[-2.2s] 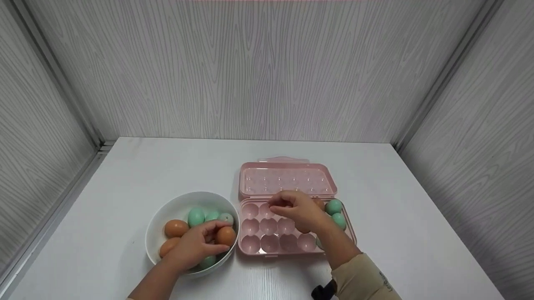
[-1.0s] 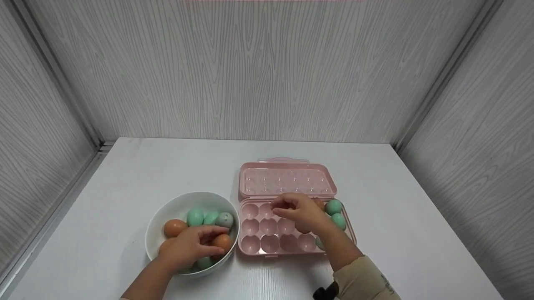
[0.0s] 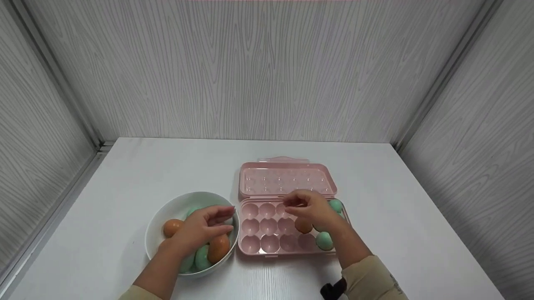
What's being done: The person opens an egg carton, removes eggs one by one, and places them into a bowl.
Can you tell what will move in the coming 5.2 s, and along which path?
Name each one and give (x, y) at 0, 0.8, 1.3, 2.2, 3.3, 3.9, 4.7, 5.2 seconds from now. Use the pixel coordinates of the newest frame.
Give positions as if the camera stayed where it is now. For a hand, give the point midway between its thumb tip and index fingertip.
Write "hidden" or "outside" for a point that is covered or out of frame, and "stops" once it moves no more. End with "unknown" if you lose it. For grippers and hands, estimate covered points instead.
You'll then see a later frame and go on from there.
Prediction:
brown egg: (303, 225) (303, 225) (303, 225) (304, 223) (301, 210) (280, 209) (265, 210) (259, 210)
left hand: (231, 214) (254, 210) (257, 213) (258, 213) (260, 212) (265, 208) (266, 205) (260, 204)
right hand: (280, 201) (301, 207) (299, 210) (297, 219) (295, 204) (275, 202) (259, 205) (262, 203)

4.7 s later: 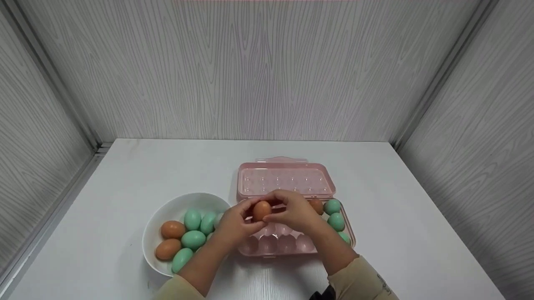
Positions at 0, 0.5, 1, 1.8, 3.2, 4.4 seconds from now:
brown egg: (262, 211) (256, 211) (236, 212) (203, 225) (206, 228) (207, 230)
left hand: (264, 205) (258, 205) (239, 206) (206, 221) (208, 221) (208, 210)
right hand: (257, 206) (259, 203) (262, 204) (265, 203) (264, 205) (276, 199)

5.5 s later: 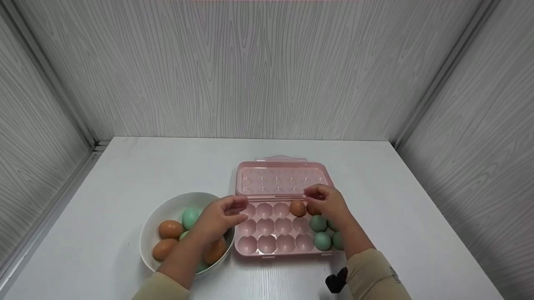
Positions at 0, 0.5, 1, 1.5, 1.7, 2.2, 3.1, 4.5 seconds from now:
brown egg: (298, 208) (298, 208) (297, 208) (297, 208) (297, 208) (300, 200) (278, 204) (251, 212)
right hand: (300, 191) (295, 195) (293, 199) (290, 203) (291, 201) (293, 194) (274, 198) (251, 205)

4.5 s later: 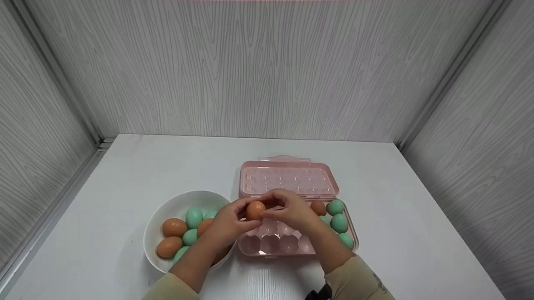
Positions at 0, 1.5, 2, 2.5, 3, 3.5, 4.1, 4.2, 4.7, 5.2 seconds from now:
brown egg: (255, 211) (203, 202) (207, 203) stops
left hand: (259, 205) (206, 197) (208, 197) (206, 195) (201, 196) (201, 195) (212, 189) (218, 188) (245, 197) (256, 205)
right hand: (255, 203) (259, 201) (260, 203) (260, 203) (259, 203) (264, 200) (288, 191) (293, 191) (315, 205) (322, 226)

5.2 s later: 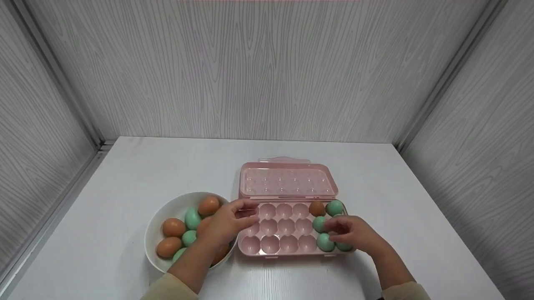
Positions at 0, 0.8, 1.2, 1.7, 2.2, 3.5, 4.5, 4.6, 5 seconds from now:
green egg: (325, 242) (325, 241) (326, 239) (327, 222) (300, 208) (262, 209) (201, 193) (196, 195) (193, 200)
left hand: (256, 206) (260, 213) (260, 212) (260, 213) (268, 210) (264, 203) (203, 187) (198, 188) (194, 193)
right hand: (322, 227) (319, 237) (321, 233) (323, 215) (297, 201) (262, 200) (276, 193) stops

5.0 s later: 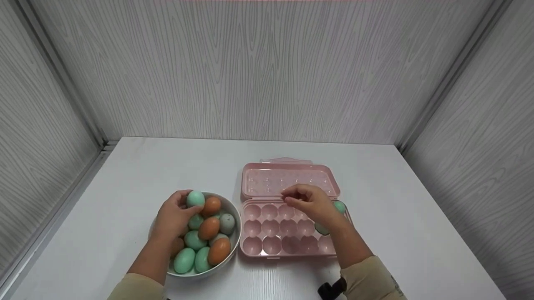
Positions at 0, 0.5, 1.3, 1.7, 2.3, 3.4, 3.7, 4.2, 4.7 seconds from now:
green egg: (195, 201) (192, 204) (191, 205) (190, 205) (186, 208) stops
left hand: (196, 193) (194, 197) (187, 196) (184, 194) (179, 193) (191, 189) (211, 190) (242, 201) (252, 207)
right hand: (279, 194) (278, 196) (278, 197) (279, 197) (279, 197) (296, 194) (306, 196) (319, 204) (322, 211)

